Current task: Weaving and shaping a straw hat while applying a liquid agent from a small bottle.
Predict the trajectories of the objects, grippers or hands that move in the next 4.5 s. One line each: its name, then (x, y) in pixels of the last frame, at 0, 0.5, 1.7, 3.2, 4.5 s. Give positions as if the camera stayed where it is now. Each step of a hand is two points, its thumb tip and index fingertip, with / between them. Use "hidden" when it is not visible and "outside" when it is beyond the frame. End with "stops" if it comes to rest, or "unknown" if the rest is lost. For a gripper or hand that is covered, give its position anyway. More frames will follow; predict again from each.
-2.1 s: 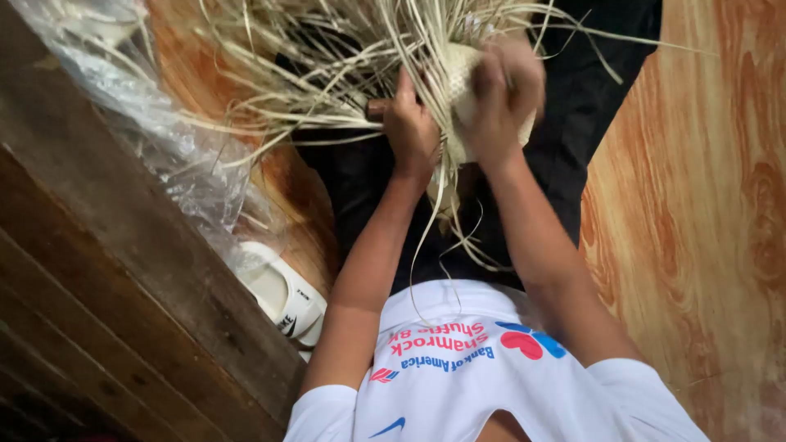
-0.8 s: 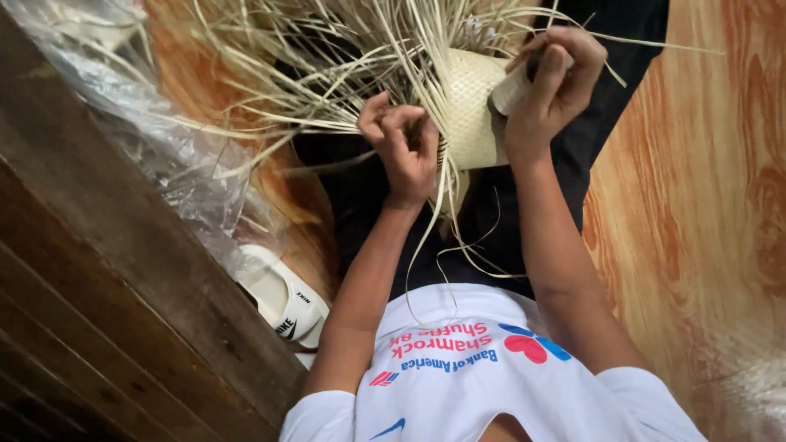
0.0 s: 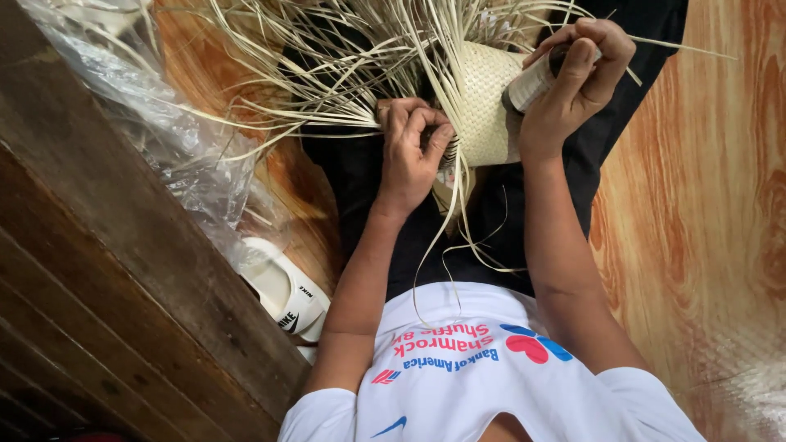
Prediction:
small bottle with white label and cap: (538, 80) (545, 85) (518, 88) (579, 49) (539, 135)
left hand: (453, 128)/(443, 126) (421, 108)/(416, 78) (426, 114)/(421, 72) (433, 97)/(413, 75) (437, 107)/(414, 60)
right hand: (588, 48)/(579, 26) (598, 55)/(588, 37) (550, 42)/(556, 31) outside (568, 107)/(558, 100)

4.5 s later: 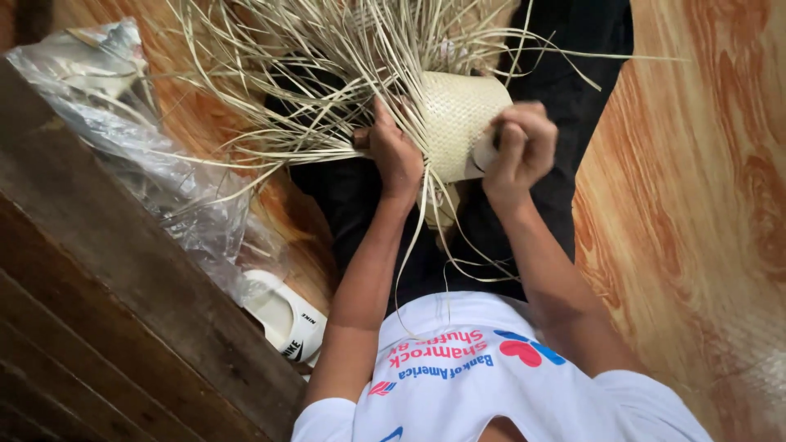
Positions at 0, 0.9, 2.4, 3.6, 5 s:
partly woven straw hat: (452, 123) (447, 127) (444, 121) (431, 126) (432, 122)
small bottle with white label and cap: (490, 149) (500, 120) (508, 174) (501, 173) (454, 60)
left hand: (405, 130)/(377, 92) (382, 119)/(379, 118) (363, 127)/(366, 126) (384, 114)/(388, 113) (393, 106)/(397, 92)
right hand: (510, 122)/(502, 116) (518, 68)/(526, 70) (485, 156)/(494, 129) (482, 141)/(481, 132) outside/(469, 3)

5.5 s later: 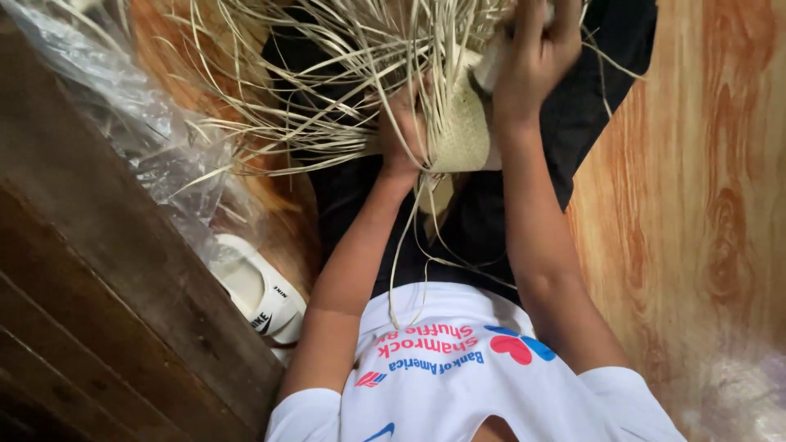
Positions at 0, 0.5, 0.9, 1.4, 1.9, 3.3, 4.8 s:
partly woven straw hat: (462, 113) (461, 112) (466, 104) (471, 101) (464, 102) (479, 87) (476, 93)
small bottle with white label and cap: (496, 56) (485, 71) (497, 147) (495, 149) (481, 37) (502, 124) (467, 160)
left hand: (438, 96)/(439, 74) (437, 76)/(444, 80) (424, 77)/(437, 78) (432, 78)/(437, 73) (434, 78)/(434, 61) (451, 81)/(444, 55) (433, 78)/(429, 88)
right hand: outside (525, 15)/(518, 8) (524, 121)/(520, 130) (522, 131)/(518, 134) outside (471, 117)/(490, 106) (497, 153)/(492, 148)

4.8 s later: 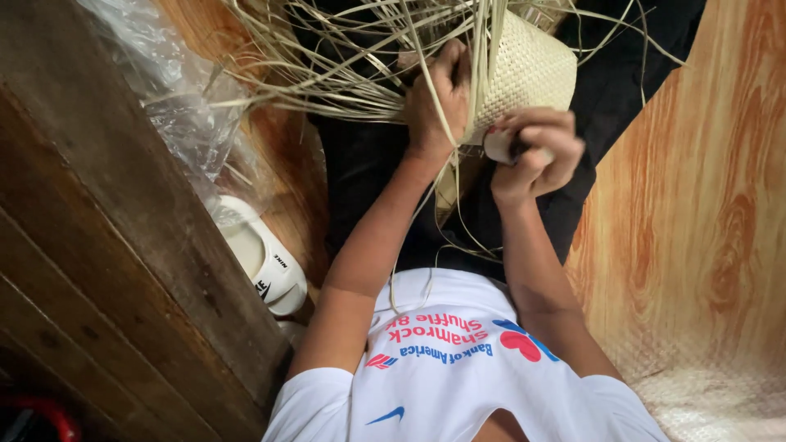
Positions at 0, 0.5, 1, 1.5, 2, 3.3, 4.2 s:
partly woven straw hat: (513, 76) (513, 73) (514, 92) (497, 96) (495, 102) (508, 109) (515, 83)
small bottle with white label and cap: (506, 145) (493, 130) (508, 151) (537, 109) (579, 72) (544, 90) (597, 102)
left hand: (471, 55)/(462, 67) (448, 93)/(458, 50) (467, 84)/(464, 86) (468, 99)/(468, 84) (456, 113)/(467, 87) (477, 104)/(474, 104) (471, 72)/(465, 75)
right hand: (541, 140)/(534, 135) (527, 133)/(512, 125) (540, 166)/(525, 154) (575, 84)/(566, 90) (654, 20)/(634, 25) (518, 101)/(532, 87) (646, 47)/(640, 52)

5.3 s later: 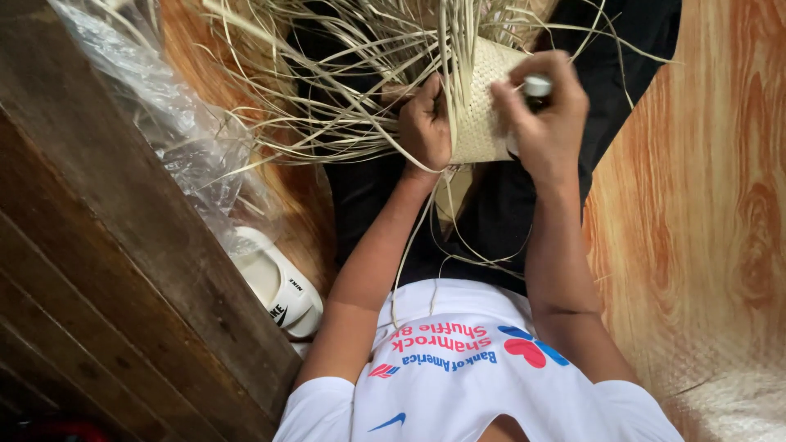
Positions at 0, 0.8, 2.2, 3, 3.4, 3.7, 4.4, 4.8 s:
partly woven straw hat: (481, 101) (491, 105) (482, 100) (495, 99) (494, 93) (475, 103) (502, 97) (500, 102)
small bottle with white label and cap: (531, 104) (490, 178) (516, 56) (513, 165) (491, 158) (482, 75) (522, 153) (533, 184)
left hand: (452, 89)/(455, 94) (447, 95)/(449, 103) (455, 91)/(460, 102) (455, 97)/(457, 88) (455, 95)/(455, 74) (456, 81)/(470, 78) (464, 88)/(460, 96) (463, 97)/(466, 83)
right hand: (496, 84)/(516, 75) (509, 174)/(505, 179) outside/(551, 3) (550, 145)/(542, 151) (525, 150)/(519, 158) (541, 42)/(521, 50) (549, 139)/(554, 138) (518, 153)/(544, 105)

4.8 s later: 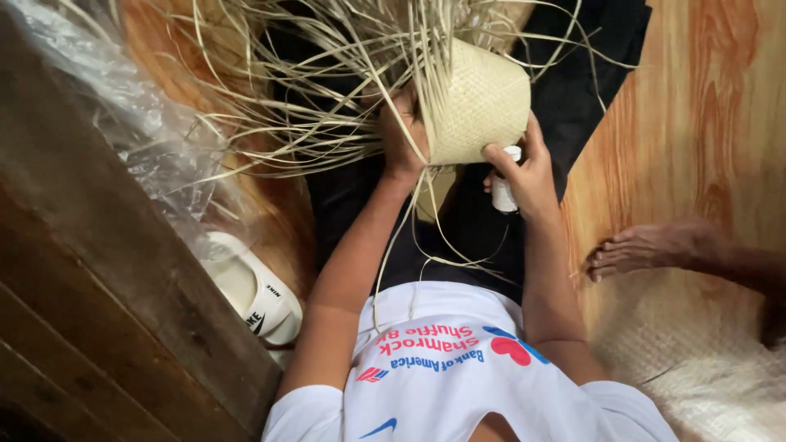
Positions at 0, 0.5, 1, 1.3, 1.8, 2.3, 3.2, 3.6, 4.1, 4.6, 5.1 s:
partly woven straw hat: (469, 103) (476, 107) (477, 98) (455, 94) (466, 82) (461, 83) (481, 87) (478, 96) (475, 103) (476, 106) (482, 106)
small bottle with white label and cap: (505, 182) (545, 153) (493, 150) (481, 83) (471, 111) (473, 98) (464, 136) (499, 154) (539, 147) (544, 127) (532, 128)
left hand: (433, 99)/(436, 85) (433, 72)/(447, 70) (432, 75)/(449, 82) (410, 68)/(437, 58) (430, 77)/(439, 70) (408, 80)/(422, 80) (416, 71)/(427, 49) (429, 75)/(444, 86) (438, 70)/(440, 76) (444, 79)/(446, 79) (439, 90)/(433, 111)
right hand: (488, 152)/(511, 105) (535, 115)/(561, 79) (527, 129)/(531, 132) (525, 36)/(530, 28) (497, 84)/(502, 90) (520, 73)/(501, 63) (494, 137)/(482, 119) (530, 149)/(521, 145) (587, 129)/(550, 128) (602, 95)/(579, 96) (591, 88)/(553, 101)

